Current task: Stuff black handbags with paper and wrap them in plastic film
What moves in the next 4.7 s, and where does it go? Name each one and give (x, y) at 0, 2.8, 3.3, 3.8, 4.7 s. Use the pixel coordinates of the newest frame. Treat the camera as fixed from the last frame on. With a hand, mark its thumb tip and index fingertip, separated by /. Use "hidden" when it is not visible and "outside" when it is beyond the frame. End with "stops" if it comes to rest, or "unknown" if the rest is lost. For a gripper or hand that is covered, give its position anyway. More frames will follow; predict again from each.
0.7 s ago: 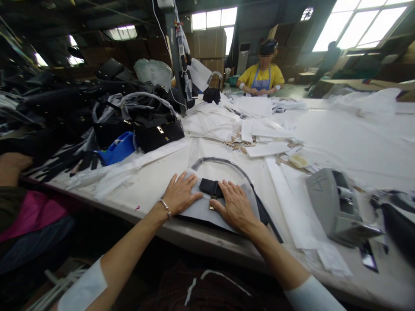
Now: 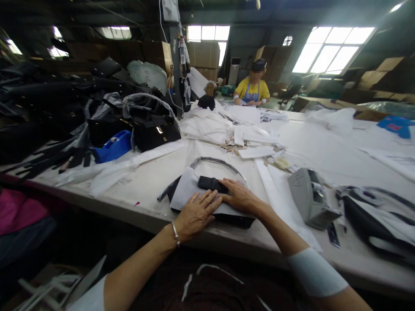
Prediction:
flat white foam pad: (257, 153) (257, 153) (255, 153) (253, 140) (200, 192)
right hand: (222, 196)/(220, 179) (274, 155)/(275, 156) (256, 157)/(248, 149) (248, 134)/(248, 127) (193, 181)/(192, 182)

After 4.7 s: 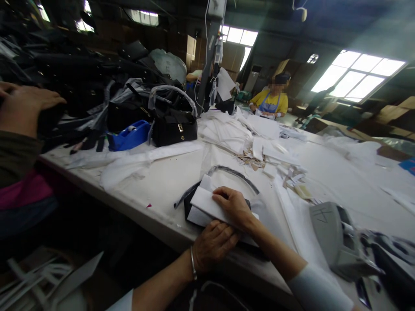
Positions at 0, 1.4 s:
flat white foam pad: (217, 208) (227, 215)
left hand: (232, 245)/(243, 234) (232, 233)/(236, 219)
right hand: (214, 196)/(212, 196) (238, 220)/(231, 219)

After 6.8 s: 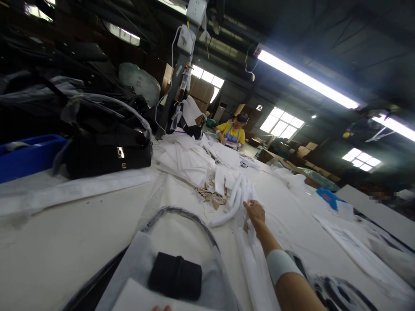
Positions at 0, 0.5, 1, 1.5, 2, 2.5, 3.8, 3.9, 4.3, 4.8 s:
black handbag covered with tissue paper: (174, 289) (174, 289) (174, 289) (178, 266) (173, 261) (175, 263) (175, 257) (176, 256) (177, 253) (166, 255)
white foam roll: (250, 197) (253, 204) (274, 216) hidden outside hidden hidden hidden hidden hidden
right hand: (246, 202)/(249, 201) (252, 210)/(258, 209) (273, 209)/(275, 207) unknown

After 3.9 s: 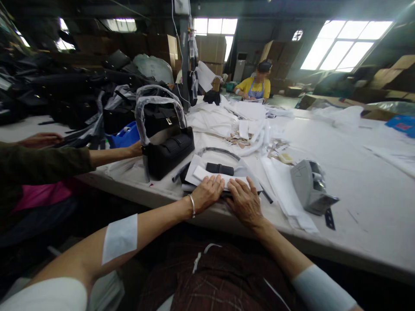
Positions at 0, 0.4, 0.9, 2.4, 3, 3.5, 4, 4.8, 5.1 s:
black handbag covered with tissue paper: (219, 180) (219, 177) (213, 179) (205, 182) (205, 182) (206, 182) (215, 191) (216, 191) (229, 191)
flat white foam pad: (220, 180) (222, 171) (217, 173) (197, 161) (195, 160) (194, 160) (210, 169) (215, 168) (227, 170)
white foam roll: hidden hidden hidden (225, 176) (223, 172) (221, 172) (229, 186) (235, 186) (236, 185)
translucent wrapping strip: hidden hidden hidden (279, 188) (258, 199) (249, 185) (251, 179) (253, 170) (250, 167)
left hand: (219, 190)/(224, 181) (215, 183)/(225, 173) (216, 181)/(222, 173) (201, 176)/(209, 163) (199, 173)/(206, 159) (196, 173)/(203, 160) (198, 182)/(212, 170) (203, 180)/(217, 171) (221, 179)/(229, 172)
right hand: (228, 195)/(226, 185) (230, 188)/(225, 173) (227, 180)/(223, 177) (287, 197)/(282, 193) (254, 209)/(251, 205) (248, 184)/(249, 176) unknown

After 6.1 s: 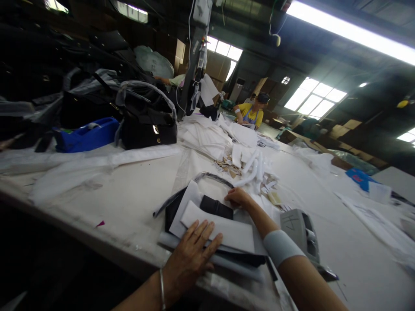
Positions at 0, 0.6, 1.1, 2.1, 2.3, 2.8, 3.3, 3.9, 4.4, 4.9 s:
translucent wrapping strip: (233, 199) (231, 194) (234, 199) (233, 227) (234, 229) (235, 230) (233, 230) (234, 231) (232, 231) (233, 234)
left hand: (214, 259)/(223, 237) (213, 245)/(223, 235) (223, 246)/(223, 238) (222, 243)/(229, 236) (226, 250)/(233, 240) (225, 257)/(235, 248) (228, 251)/(233, 250) stops
right hand: (223, 193)/(224, 195) (227, 203)/(225, 192) (233, 204)/(235, 202) (239, 257)/(229, 253) (240, 259)/(229, 256) (231, 276)/(227, 258) (240, 280)/(231, 276) (227, 298)/(219, 298) (237, 309)/(225, 289) (236, 295)/(220, 296)

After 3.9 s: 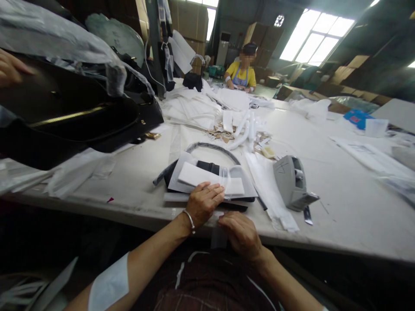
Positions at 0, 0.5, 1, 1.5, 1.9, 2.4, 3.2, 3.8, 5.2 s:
left hand: (221, 197)/(226, 196) (222, 197)/(226, 196) (222, 198)/(226, 196) (221, 197)/(226, 196) (225, 207)/(226, 194) (221, 190)/(222, 194) (228, 206)/(231, 192) (222, 200)/(231, 191) (218, 200)/(231, 191)
right hand: (224, 226)/(217, 227) (235, 233)/(224, 223) (231, 223)/(219, 226) (232, 208)/(221, 211) (230, 197)/(226, 201) (225, 186)/(229, 193) (224, 185)/(230, 187) (320, 180)/(319, 182) unknown

